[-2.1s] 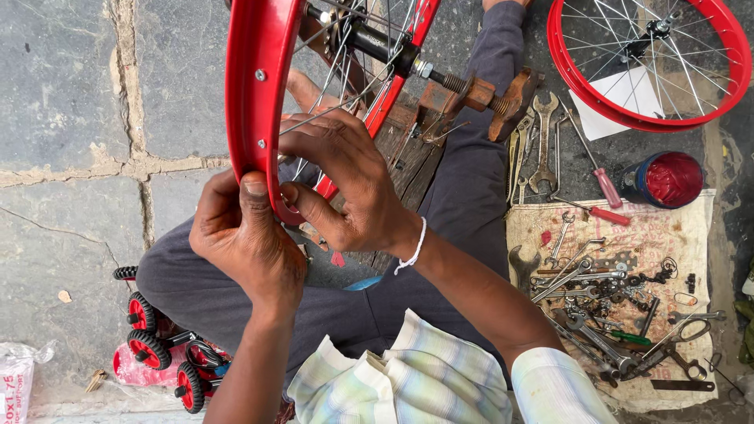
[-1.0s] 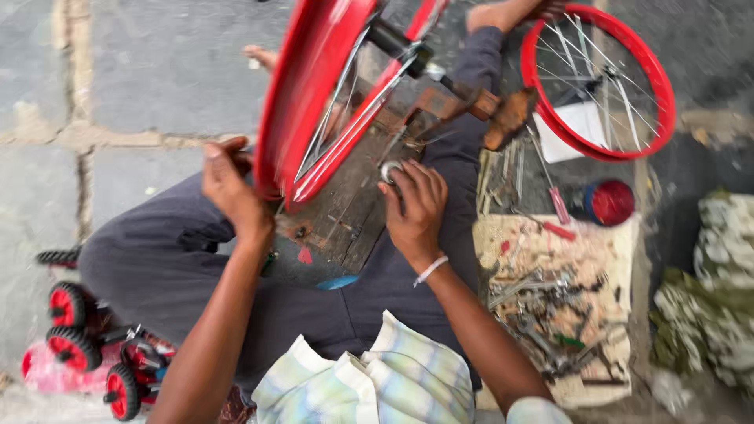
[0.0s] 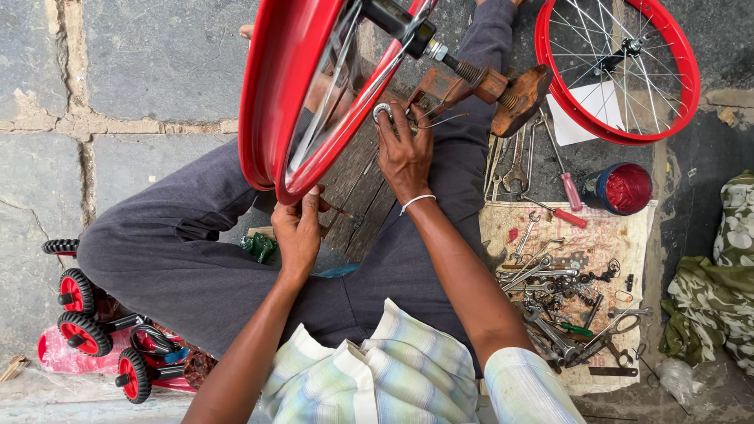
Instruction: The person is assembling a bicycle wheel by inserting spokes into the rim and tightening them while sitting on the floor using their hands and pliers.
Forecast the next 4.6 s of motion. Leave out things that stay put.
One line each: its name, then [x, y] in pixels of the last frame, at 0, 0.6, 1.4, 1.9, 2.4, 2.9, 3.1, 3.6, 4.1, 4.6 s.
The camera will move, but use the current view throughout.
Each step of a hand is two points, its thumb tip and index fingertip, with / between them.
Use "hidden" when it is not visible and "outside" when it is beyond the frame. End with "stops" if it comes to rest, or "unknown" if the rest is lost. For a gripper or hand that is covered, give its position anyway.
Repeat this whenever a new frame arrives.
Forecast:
red spoked bicycle wheel: [328, 77] [328, 76] [333, 75] [331, 77] [335, 69] [333, 68] [338, 65] [384, 35] [480, 33] [478, 33]
round metal spoke key: [383, 113] [383, 112] [384, 113] [383, 112] [388, 111] [386, 106] [387, 107] [346, 154] [340, 152] [354, 152]
left hand: [312, 189]/[321, 187] [314, 189]/[322, 187] [330, 182]/[309, 164] [308, 190]/[277, 174] [308, 168]/[253, 133] [355, 151]/[334, 129] [328, 180]/[305, 156] [284, 175]/[284, 172] [296, 149]/[284, 125] [324, 138]/[310, 114]
right hand: [379, 130]/[381, 115] [380, 130]/[382, 114] [380, 130]/[383, 115] [382, 130]/[384, 114] [385, 128]/[387, 113] [382, 124]/[386, 108] [383, 123]/[386, 108] [343, 182]/[370, 149] [331, 168]/[340, 115] [337, 138]/[365, 105]

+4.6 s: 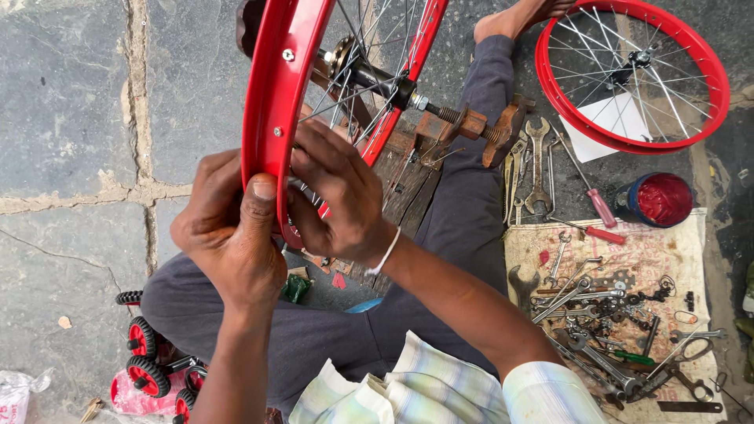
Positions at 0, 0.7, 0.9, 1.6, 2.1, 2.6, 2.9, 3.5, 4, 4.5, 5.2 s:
red spoked bicycle wheel: [336, 94] [329, 102] [357, 87] [431, 65] [431, 65] [395, 67] [416, 68] [348, 82] [399, 76] [408, 82] [342, 118]
round metal spoke key: [299, 191] [389, 225] [380, 226] [383, 224] [360, 225] [341, 238] [327, 247] [293, 271] [315, 254] [314, 238] [311, 212]
left hand: [270, 181]/[264, 164] [296, 142]/[299, 139] [343, 111]/[338, 112] [368, 110]/[347, 118] [364, 111]/[346, 119] [366, 112]/[344, 124] [366, 111]/[345, 123] [363, 113]/[344, 123] [363, 112]/[343, 120] [361, 112]/[343, 122] [249, 239]/[283, 227]
right hand: [288, 180]/[298, 152] [389, 233]/[395, 225] [383, 237]/[390, 232] [393, 231]/[398, 230] [369, 235]/[374, 233] [294, 240]/[298, 228] [323, 235]/[321, 223] [238, 261]/[269, 267] [309, 239]/[306, 232] [322, 237]/[323, 224] [312, 226]/[309, 195]

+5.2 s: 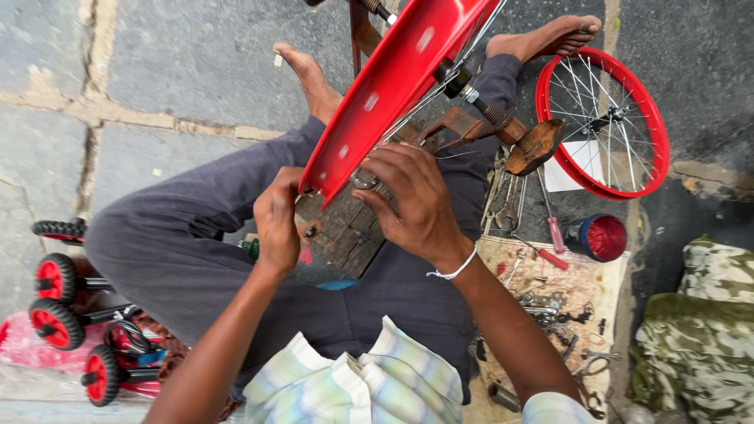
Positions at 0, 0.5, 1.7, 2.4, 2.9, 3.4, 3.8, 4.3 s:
red spoked bicycle wheel: [395, 88] [422, 72] [457, 73] [451, 89] [367, 82] [387, 81] [413, 79] [489, 83]
round metal spoke key: [364, 178] [377, 176] [440, 135] [467, 121] [389, 210] [386, 203] [404, 215] [404, 215]
rusty orange clamp screw knob: [534, 147] [534, 147] [534, 147] [534, 147] [534, 147] [534, 147] [535, 155] [537, 168]
left hand: [286, 192]/[313, 187] [336, 179]/[332, 169] [377, 124]/[369, 113] [424, 101]/[396, 26] [240, 153]/[262, 155] [338, 201]/[319, 183] [340, 205]/[309, 180] outside
right hand: [357, 192]/[368, 160] [359, 187]/[359, 155] [387, 158]/[429, 126] [418, 124]/[479, 86] [382, 217]/[391, 214] [390, 202]/[392, 191] [577, 114]/[539, 119] [549, 119]/[534, 137]

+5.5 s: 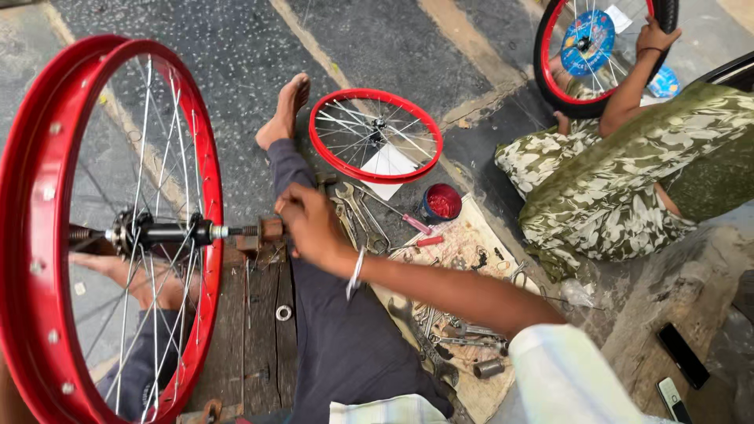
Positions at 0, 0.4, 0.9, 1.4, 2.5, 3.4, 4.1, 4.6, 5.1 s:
red spoked bicycle wheel: [118, 230] [118, 230] [118, 230] [118, 230] [118, 230] [124, 225] [129, 238] [133, 227] [163, 228]
rusty orange clamp screw knob: [290, 227] [311, 231] [305, 241] [296, 237] [277, 237] [282, 219] [292, 222] [311, 228] [311, 228]
dark brown clamp screw knob: hidden [18, 225] [34, 237] [46, 240] [55, 241] [14, 241] stops
left hand: [53, 157]/[89, 178] outside/[36, 198] outside/[39, 199] [7, 181]/[47, 195] [99, 173]/[56, 192] [168, 309]/[105, 204] [190, 335]/[119, 251] [198, 354]/[139, 285] [173, 340]/[93, 281]
right hand: [281, 206]/[282, 216] [289, 198]/[290, 207] [295, 204]/[295, 219] [301, 227]/[299, 217] [298, 245]/[302, 204] [288, 336]/[289, 288] [308, 196]/[343, 151] [284, 369]/[286, 312] [197, 403]/[179, 343]

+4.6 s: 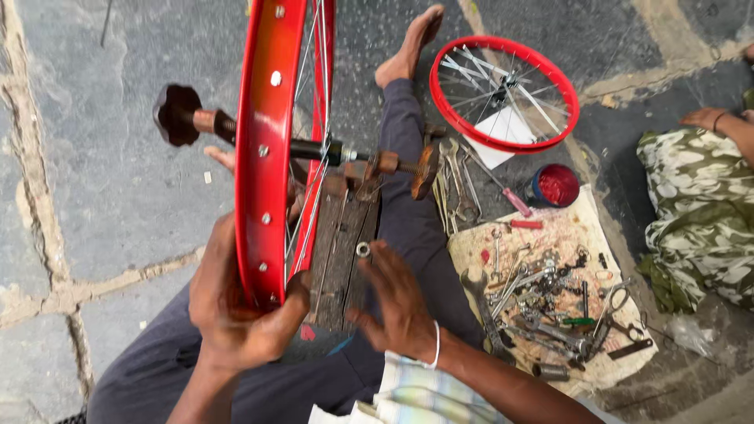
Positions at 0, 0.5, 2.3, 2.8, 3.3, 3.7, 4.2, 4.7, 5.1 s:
red spoked bicycle wheel: [283, 147] [280, 150] hidden [741, 18] [676, 65] stops
red spoked bicycle wheel: [504, 94] [504, 94] [504, 94] [504, 94] [511, 107] [520, 98] outside [103, 227] [303, 167]
left hand: [295, 280]/[264, 201] [277, 259]/[229, 184] [58, 74]/[135, 105] [88, 63]/[135, 97] [111, 68]/[156, 82] [160, 72]/[196, 102] [282, 57]/[337, 94] [135, 263]/[201, 156] [284, 177]/[287, 149]
right hand: [352, 313]/[369, 263] [274, 311]/[274, 257] unknown

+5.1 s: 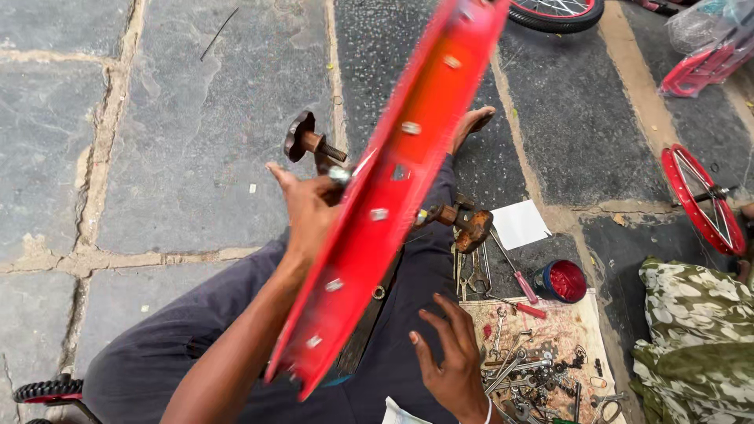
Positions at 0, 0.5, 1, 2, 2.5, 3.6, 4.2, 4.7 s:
red spoked bicycle wheel: [383, 194] [377, 187] [363, 178] [351, 193] [354, 191] [363, 190] [356, 195] [364, 193]
rusty orange clamp screw knob: [474, 231] [474, 231] [474, 231] [458, 241] [460, 242] [463, 233] [452, 240] hidden
left hand: [360, 199]/[364, 177] [365, 196]/[365, 201] [363, 199]/[363, 205] [361, 198]/[362, 205] [363, 199]/[364, 204] [361, 194]/[362, 199] [360, 191]/[362, 197] [358, 186]/[360, 191]
right hand: [415, 335]/[425, 313] [425, 320]/[433, 305] [474, 260]/[492, 233] [476, 258]/[472, 255] [482, 257]/[478, 259] [468, 268]/[458, 259] [458, 273]/[452, 262] [417, 210]/[436, 196]

